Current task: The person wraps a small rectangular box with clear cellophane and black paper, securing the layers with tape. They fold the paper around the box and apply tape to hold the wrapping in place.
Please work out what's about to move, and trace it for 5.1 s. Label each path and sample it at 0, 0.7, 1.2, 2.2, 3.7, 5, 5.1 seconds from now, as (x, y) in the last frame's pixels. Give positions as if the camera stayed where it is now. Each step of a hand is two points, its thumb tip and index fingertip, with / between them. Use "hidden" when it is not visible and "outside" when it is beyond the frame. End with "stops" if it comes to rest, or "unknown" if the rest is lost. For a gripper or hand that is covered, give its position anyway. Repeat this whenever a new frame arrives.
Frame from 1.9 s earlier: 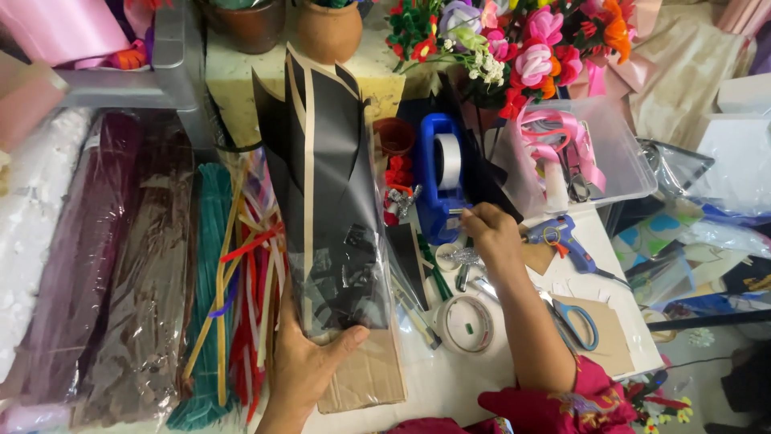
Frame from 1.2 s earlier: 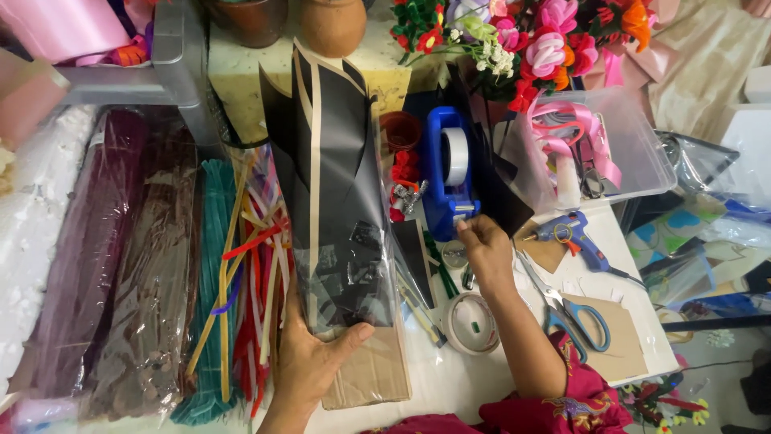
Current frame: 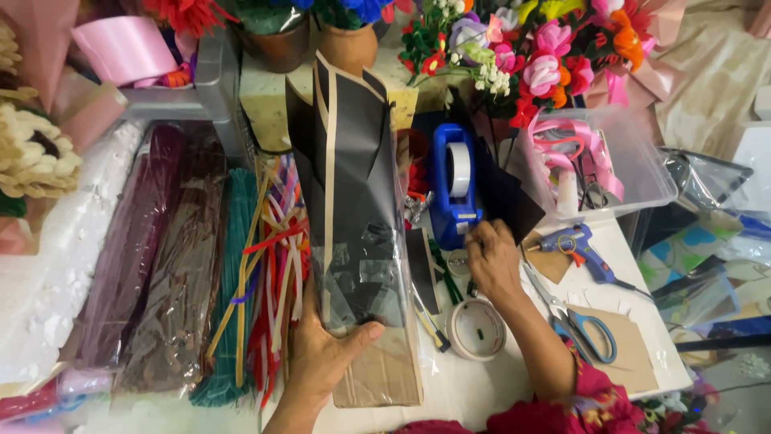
left hand: (380, 324)/(329, 261) (378, 327)/(318, 260) (378, 328)/(322, 253) (378, 336)/(332, 260) (364, 348)/(332, 281) (362, 343)/(363, 300) (358, 339)/(346, 283)
right hand: (473, 240)/(472, 242) (420, 372)/(418, 366) (427, 341)/(425, 343) (402, 322)/(388, 322) (438, 367)/(405, 315) (390, 317)/(414, 236) (388, 320)/(418, 238)

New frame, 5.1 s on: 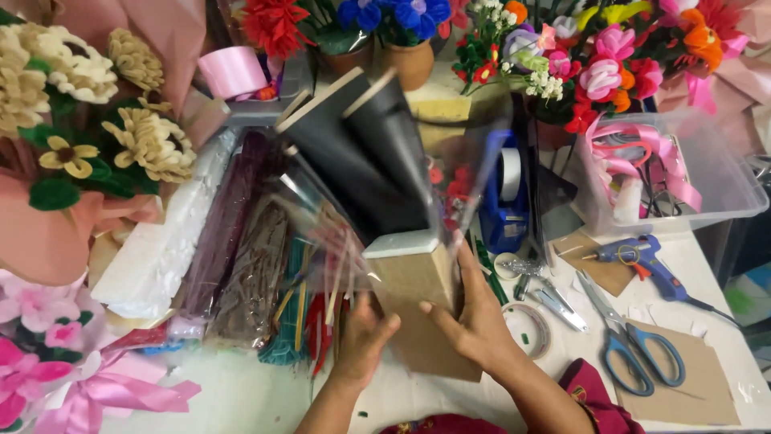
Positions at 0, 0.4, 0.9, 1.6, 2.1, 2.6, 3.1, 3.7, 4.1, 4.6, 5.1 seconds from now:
folded clear cellophane sheet with black edge: hidden hidden hidden hidden hidden (463, 278) (463, 278) (465, 225) (503, 217) (494, 209) (502, 219)
left hand: (396, 317)/(390, 271) (346, 282)/(359, 263) (351, 291)/(330, 242) (263, 325)/(224, 258) (374, 352)/(353, 324) (380, 309)/(362, 288) (303, 327)/(304, 291) (335, 329)/(318, 287) (386, 329)/(355, 294) (404, 325)/(356, 292) (410, 326)/(359, 291)
right hand: (426, 304)/(457, 231) (417, 319)/(451, 247) (433, 322)/(474, 257) (452, 330)/(483, 253) (439, 313)/(463, 251) (471, 300)/(470, 268) (538, 291)/(532, 276) (479, 262)/(483, 267) (484, 275)/(483, 253) (468, 289)/(446, 266) (455, 299)/(454, 261)

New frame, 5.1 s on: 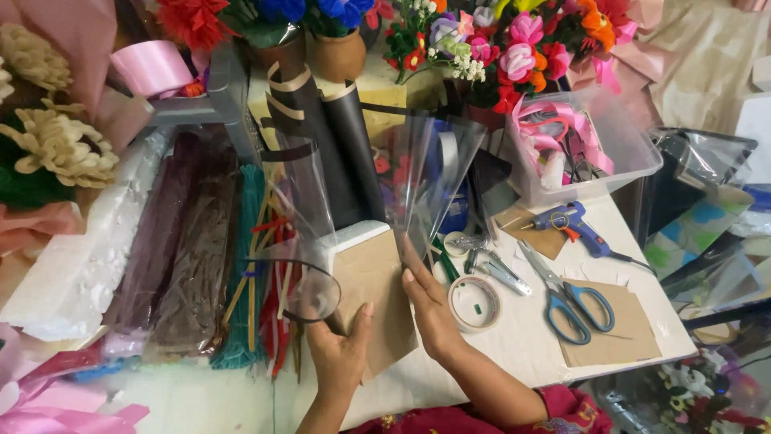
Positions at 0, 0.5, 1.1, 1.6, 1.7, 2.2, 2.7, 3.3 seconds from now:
folded clear cellophane sheet with black edge: (434, 181) (415, 181) (409, 176) (414, 188) (411, 188) (406, 207) (400, 216) (395, 217)
left hand: (367, 306)/(313, 278) (356, 301)/(309, 271) (360, 301)/(308, 271) (362, 303)/(307, 275) (360, 302)/(307, 274) (352, 302)/(317, 279) (359, 306)/(315, 267) (308, 276)/(249, 229)
right hand: (406, 272)/(403, 237) (400, 273)/(389, 238) (394, 273)/(397, 230) (398, 275)/(391, 240) (398, 276)/(388, 242) (395, 284)/(389, 247) (392, 289)/(389, 250) (379, 305)/(387, 255)

